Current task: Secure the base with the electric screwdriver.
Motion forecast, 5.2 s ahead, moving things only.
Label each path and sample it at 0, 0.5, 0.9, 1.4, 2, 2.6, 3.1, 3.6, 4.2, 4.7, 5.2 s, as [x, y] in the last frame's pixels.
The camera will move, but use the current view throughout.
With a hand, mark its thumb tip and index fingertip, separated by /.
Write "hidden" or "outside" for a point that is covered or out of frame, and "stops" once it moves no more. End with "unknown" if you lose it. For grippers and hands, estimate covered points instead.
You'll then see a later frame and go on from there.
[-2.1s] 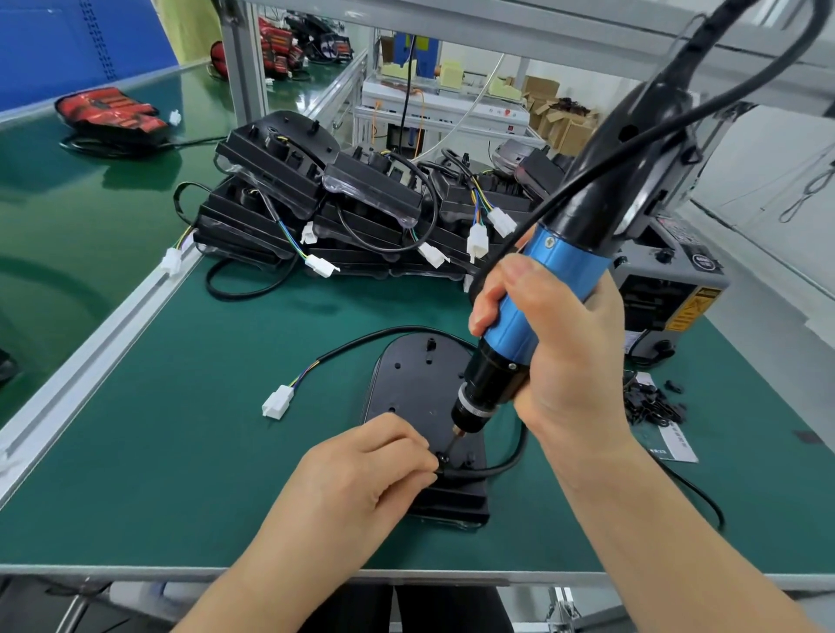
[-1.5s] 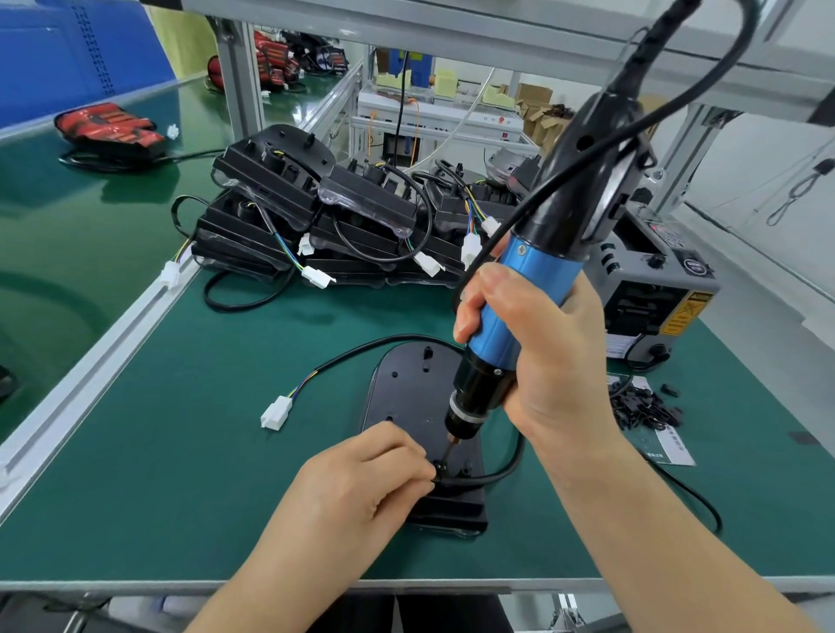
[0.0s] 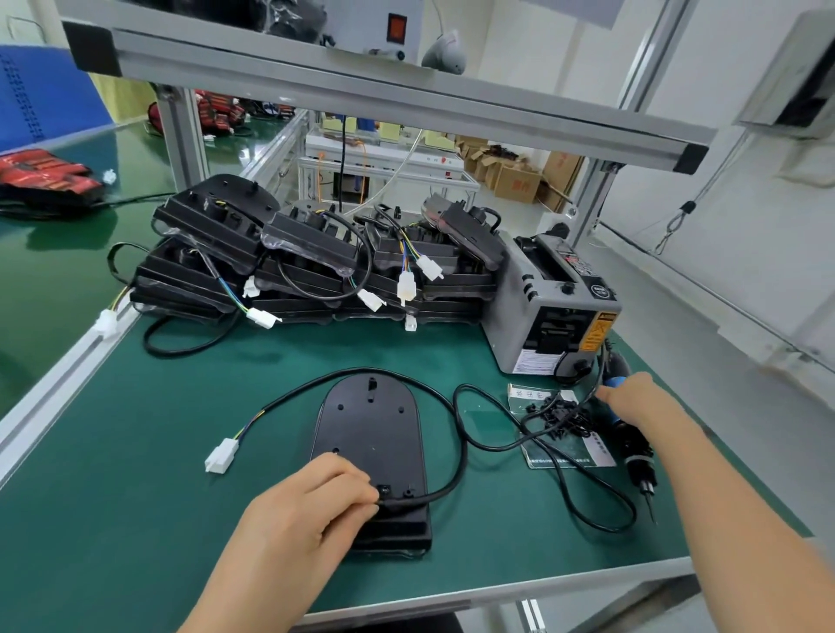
black plastic base with cable: [372, 457] [374, 456] [374, 457] [373, 457] [371, 459] [370, 458] [363, 467] stops
small piece of clear tape: hidden hidden hidden hidden hidden [502, 347] [343, 439] [330, 454] [329, 454] [338, 455] hidden
left hand: [373, 505]/[378, 510] [376, 505]/[380, 512] [378, 509]/[379, 513] [376, 506]/[382, 512] [373, 512]/[380, 514] [376, 507]/[379, 509] [296, 454]/[315, 448] [315, 456]/[317, 448] [314, 454]/[318, 448] [280, 503]/[325, 466] [251, 519]/[324, 450]
right hand: [594, 387]/[622, 395] [600, 394]/[636, 395] [609, 355]/[599, 362] [568, 327]/[574, 332] [565, 325]/[575, 331] [500, 349]/[520, 357] [345, 434]/[363, 441] [336, 439]/[345, 446] [334, 438]/[345, 446] [327, 439]/[336, 439] [356, 414]/[335, 423]

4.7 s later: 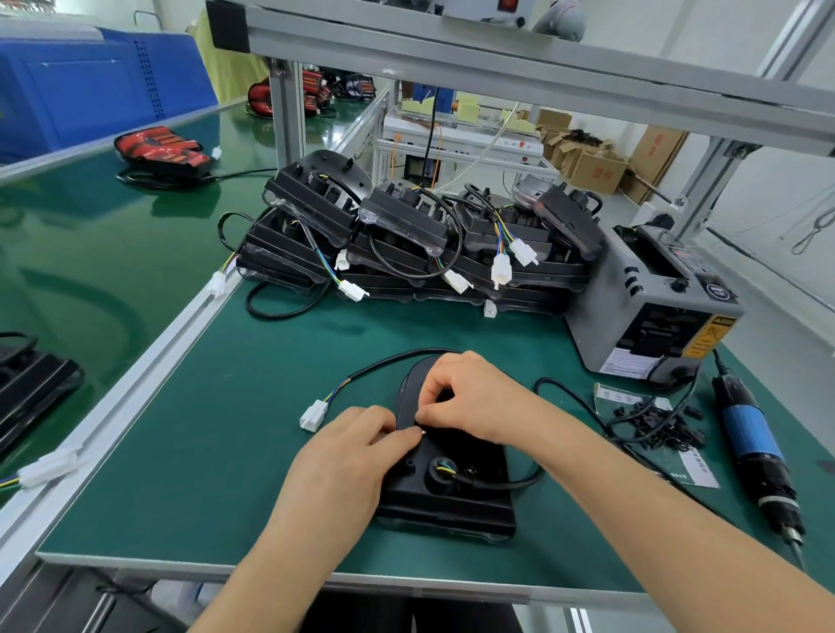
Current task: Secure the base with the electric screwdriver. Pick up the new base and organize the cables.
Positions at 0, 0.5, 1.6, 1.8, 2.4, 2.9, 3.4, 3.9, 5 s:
black plastic base with cable: [447, 448] [446, 450] [448, 446] [447, 446] [380, 388] [109, 286] [79, 304] [82, 308] [38, 307]
small piece of clear tape: [423, 431] hidden [420, 426] [420, 426] [350, 400] hidden hidden hidden hidden
left hand: [365, 468]/[411, 440] [339, 479]/[408, 424] [359, 405]/[360, 411] [383, 435]/[384, 451] [363, 442]/[299, 407] [120, 322]/[64, 329] [93, 326]/[55, 340] [118, 318]/[98, 305] [128, 292]/[114, 284]
right hand: [412, 414]/[422, 415] [440, 393]/[418, 399] [517, 463]/[523, 448] [495, 464]/[509, 423] [431, 396]/[409, 355] [152, 246]/[154, 230] [124, 266]/[141, 257] [138, 289]/[143, 271] [132, 258]/[139, 241]

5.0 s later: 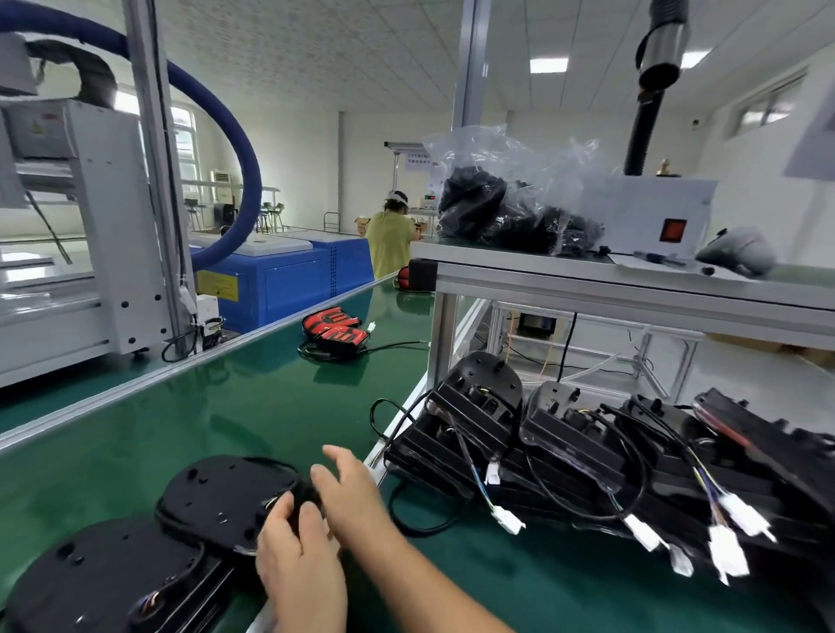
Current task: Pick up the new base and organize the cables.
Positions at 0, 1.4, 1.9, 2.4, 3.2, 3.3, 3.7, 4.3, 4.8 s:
black plastic base with cable: [232, 505] [268, 530] stops
black plastic base with cable: [574, 437] [597, 473] outside outside outside outside outside outside outside
left hand: [305, 507]/[293, 490] [554, 488]/[572, 503] outside outside outside outside outside outside outside
right hand: [313, 465]/[319, 442] [643, 577]/[638, 503] outside outside outside outside outside outside outside

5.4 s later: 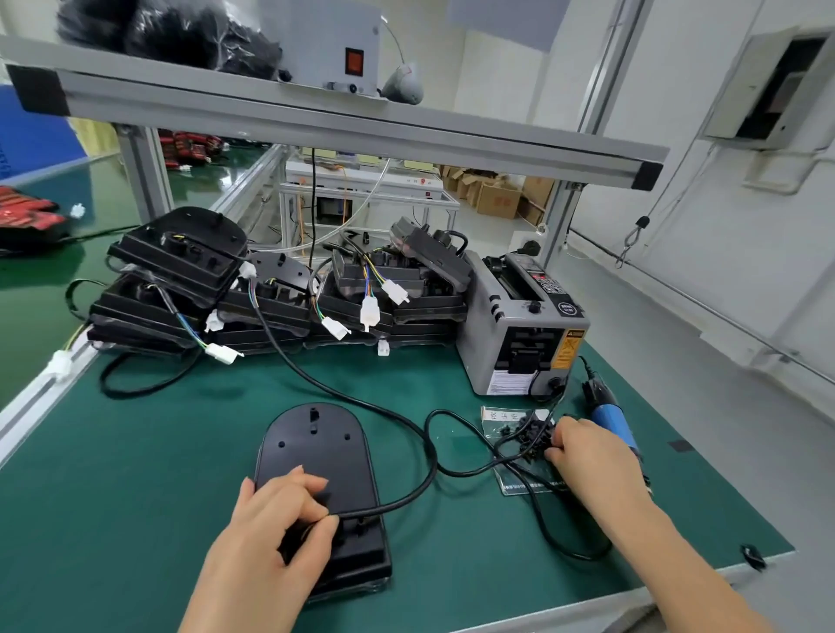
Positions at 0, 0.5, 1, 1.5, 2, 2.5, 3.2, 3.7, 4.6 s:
small black cable clip: hidden hidden [414, 446] [366, 463] [362, 491] [360, 523] [342, 515] [331, 521] [341, 530]
left hand: [329, 530]/[326, 528] [327, 530]/[322, 535] [371, 454]/[382, 447] [362, 475]/[355, 483] [363, 473]/[365, 491] [339, 523]/[336, 531] [320, 526]/[328, 529] [319, 535]/[319, 524] [329, 528]/[338, 526]
right hand: [548, 440]/[559, 442] [555, 441]/[563, 452] [413, 442]/[418, 449] [364, 460]/[375, 473] [363, 495]/[375, 508] [355, 538]/[371, 548] [334, 536]/[351, 542] [328, 532]/[357, 510] [340, 529]/[344, 531]

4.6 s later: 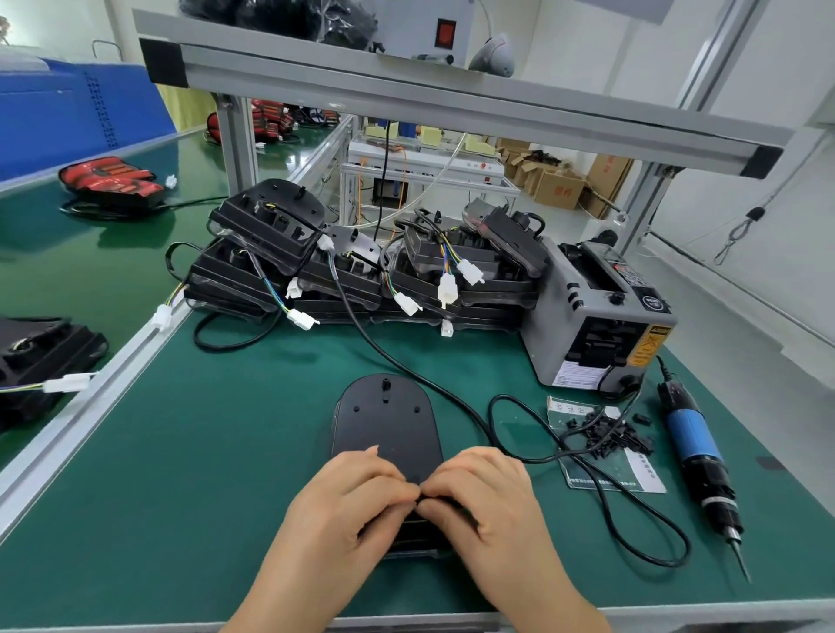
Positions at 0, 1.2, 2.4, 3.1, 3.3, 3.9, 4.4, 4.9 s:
left hand: [409, 491]/[416, 491] [407, 486]/[415, 490] [404, 488]/[410, 492] [407, 487]/[412, 490] [406, 488]/[412, 491] [400, 497]/[394, 470] [391, 505]/[392, 498] [391, 502]/[388, 497]
right hand: [419, 494]/[420, 496] [562, 408]/[568, 414] [425, 480]/[432, 481] [415, 476]/[411, 471] [414, 477]/[405, 476] [410, 473]/[414, 484] [407, 487]/[408, 493] [399, 486]/[407, 488]

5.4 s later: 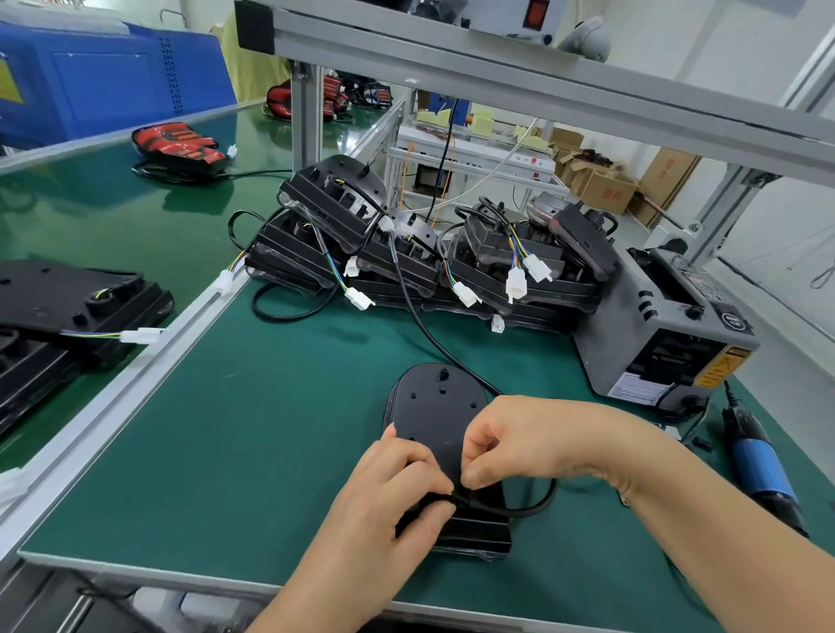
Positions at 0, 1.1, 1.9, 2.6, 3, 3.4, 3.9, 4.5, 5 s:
blue and black electric screwdriver: [763, 478] [763, 478] [763, 478] [763, 478] [773, 511] [761, 491] [804, 442] [688, 366] [597, 331]
left hand: [447, 494]/[447, 490] [462, 493]/[454, 501] [456, 505]/[467, 504] [459, 500]/[455, 512] [461, 499]/[454, 511] [463, 497]/[457, 509] [461, 500]/[453, 514] [466, 493]/[453, 516] [461, 496]/[462, 505]
right hand: [455, 480]/[467, 482] [462, 478]/[453, 480] [478, 482]/[453, 481] [534, 437]/[516, 435] [749, 452]/[759, 448] [752, 471]/[775, 446] [756, 418]/[773, 440] [660, 308]/[642, 316] [568, 290]/[579, 295]

